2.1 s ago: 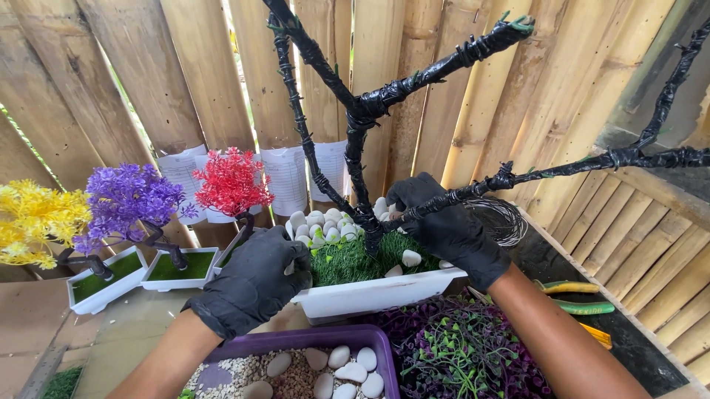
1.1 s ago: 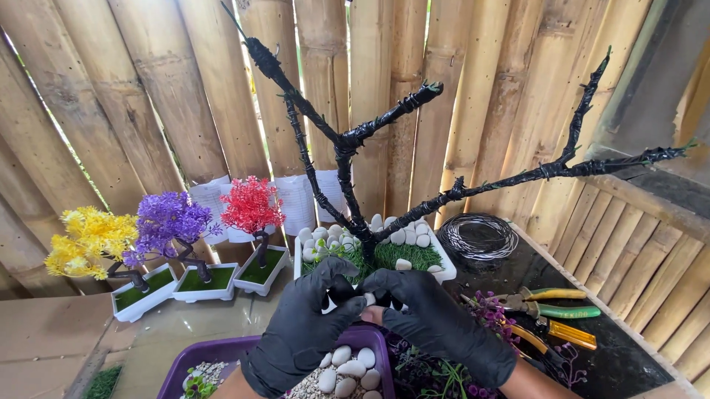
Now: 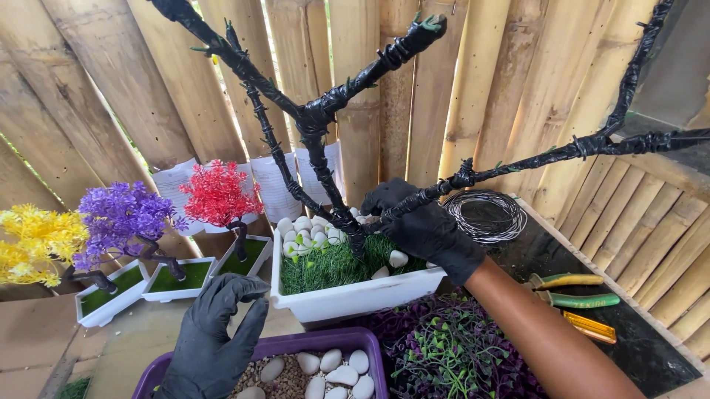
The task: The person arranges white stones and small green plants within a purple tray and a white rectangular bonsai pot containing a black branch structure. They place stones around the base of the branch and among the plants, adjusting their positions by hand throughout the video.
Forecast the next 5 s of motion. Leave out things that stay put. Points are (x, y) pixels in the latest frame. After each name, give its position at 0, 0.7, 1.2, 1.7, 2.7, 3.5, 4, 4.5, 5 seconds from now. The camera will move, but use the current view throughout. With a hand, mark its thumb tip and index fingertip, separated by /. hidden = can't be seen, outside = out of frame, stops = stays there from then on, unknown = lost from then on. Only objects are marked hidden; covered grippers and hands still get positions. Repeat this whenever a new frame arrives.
white oval pebble: (398, 258) (396, 264) (422, 236) (419, 234) hidden hidden hidden (421, 237) (421, 237)
white rounded pebble: (432, 264) (432, 264) (432, 264) (432, 264) (416, 249) (407, 255) (395, 261) (333, 312) (289, 251)
left hand: (260, 302)/(265, 289) (300, 327)/(308, 315) (273, 345)/(281, 329) (268, 342)/(279, 324) (272, 326)/(284, 310) (276, 328)/(282, 325) (303, 338)/(310, 324) (326, 325)/(328, 313) (293, 255)/(287, 255)
right hand: (373, 215)/(365, 214) (394, 266)/(405, 260) (422, 237)/(422, 230) (422, 231)/(421, 219) (415, 248)/(420, 245) (414, 253)/(408, 246) (395, 268)/(390, 256) (351, 318)/(347, 305) (357, 314)/(347, 302)

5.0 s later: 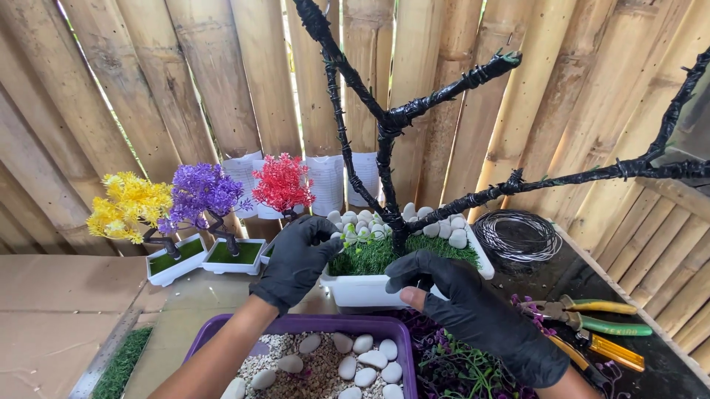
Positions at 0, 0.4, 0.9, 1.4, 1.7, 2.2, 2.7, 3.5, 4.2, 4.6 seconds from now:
left hand: (340, 240)/(335, 238) (340, 241)/(326, 231) (333, 239)/(328, 232) (335, 241)/(328, 236) (335, 239)/(328, 229) (335, 239)/(325, 226) (348, 369)/(345, 349) (334, 361)/(331, 357) (359, 374)/(361, 347) (355, 382)/(370, 344)
right hand: (402, 288)/(393, 278) (401, 297)/(392, 284) (421, 285)/(412, 276) (423, 287)/(414, 276) (423, 290)/(413, 279) (404, 326)/(397, 324) (375, 364)/(366, 355) (387, 339)/(378, 333) (382, 366)/(375, 357) (384, 362)/(372, 352)

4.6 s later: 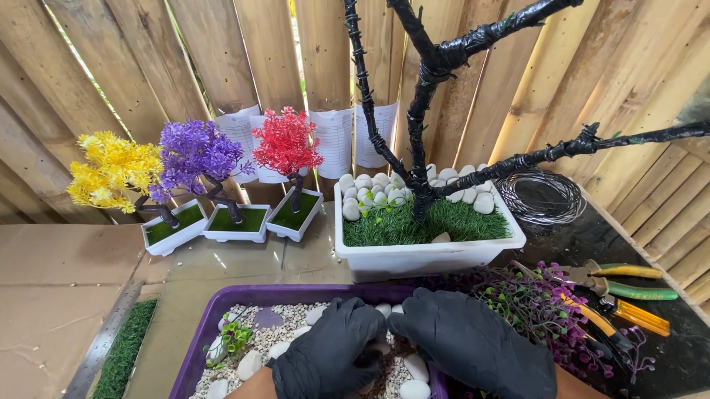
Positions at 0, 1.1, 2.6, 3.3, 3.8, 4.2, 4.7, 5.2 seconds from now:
flat white pebble: hidden hidden (275, 356) (229, 341) hidden hidden hidden hidden
white oval pebble: hidden hidden outside outside outside outside (160, 355) (147, 360)
left hand: (376, 356)/(391, 318) (293, 339)/(302, 333) (211, 371)/(218, 375) (197, 346)/(205, 351) (180, 355)/(188, 381) (188, 366)/(206, 377) (173, 329)/(196, 337) (145, 327)/(192, 341)
right hand: (408, 337)/(395, 327) outside (280, 360)/(277, 355) (227, 336)/(242, 337) outside (221, 370)/(203, 347) outside outside

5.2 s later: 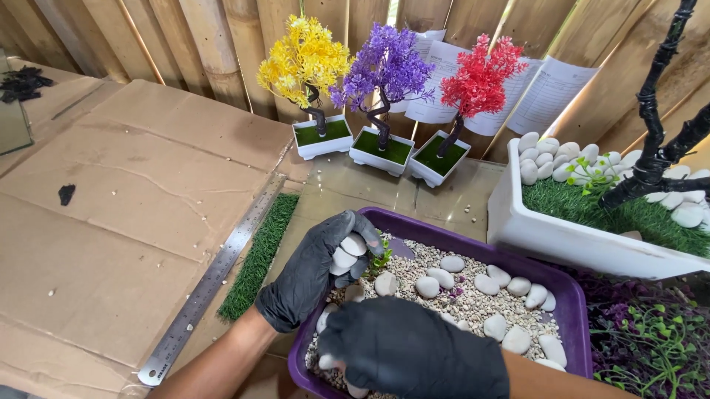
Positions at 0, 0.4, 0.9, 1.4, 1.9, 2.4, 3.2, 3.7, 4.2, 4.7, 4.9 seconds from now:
round white pebble: (328, 361) (353, 272) (349, 273) (349, 273) hidden hidden hidden hidden hidden hidden hidden
small white pebble: hidden hidden hidden hidden hidden hidden (499, 300) (499, 300) (496, 300) (372, 291) (366, 286)
green plastic sprig: (382, 255) (382, 255) (382, 255) (382, 255) (382, 255) (403, 263) (398, 245) stops
left hand: (347, 215)/(376, 243) (369, 234)/(380, 245) (371, 234)/(380, 238) (374, 240)/(378, 238) (364, 243)/(366, 237) (369, 254)/(356, 247) (374, 264)/(360, 256) (394, 279)/(387, 285) (398, 281)/(381, 294) (416, 293)/(424, 279) (409, 287)/(405, 297)
right hand: (330, 359)/(328, 346) (387, 264)/(390, 253) (420, 380)/(432, 383) (427, 377)/(402, 338) (394, 295)/(400, 288) (407, 258)/(403, 231) (534, 271)/(516, 266) (529, 298)/(526, 282) (531, 313)/(507, 302) (450, 279)/(435, 272) (455, 273)/(440, 258)

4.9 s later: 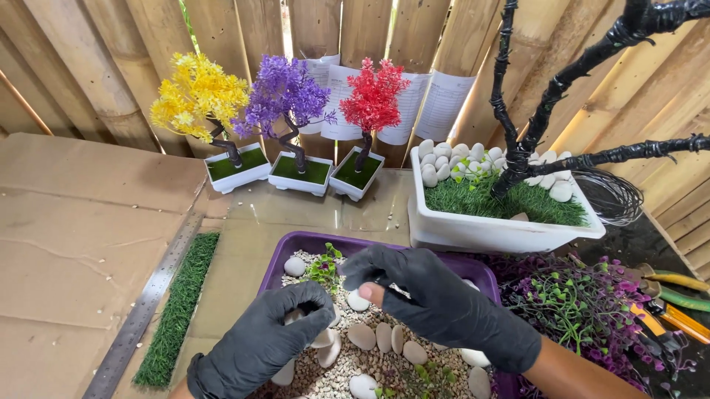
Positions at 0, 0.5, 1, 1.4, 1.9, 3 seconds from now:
left hand: (333, 309)/(332, 320) (322, 345)/(315, 333) (323, 329)/(307, 330) (309, 297)/(309, 302) (323, 307)/(324, 300) (320, 300)/(322, 303)
right hand: (362, 289)/(349, 276) (430, 304)/(412, 300) (446, 316)/(433, 314) (420, 338)/(401, 329) (451, 288)/(441, 280) (477, 291)/(472, 294)

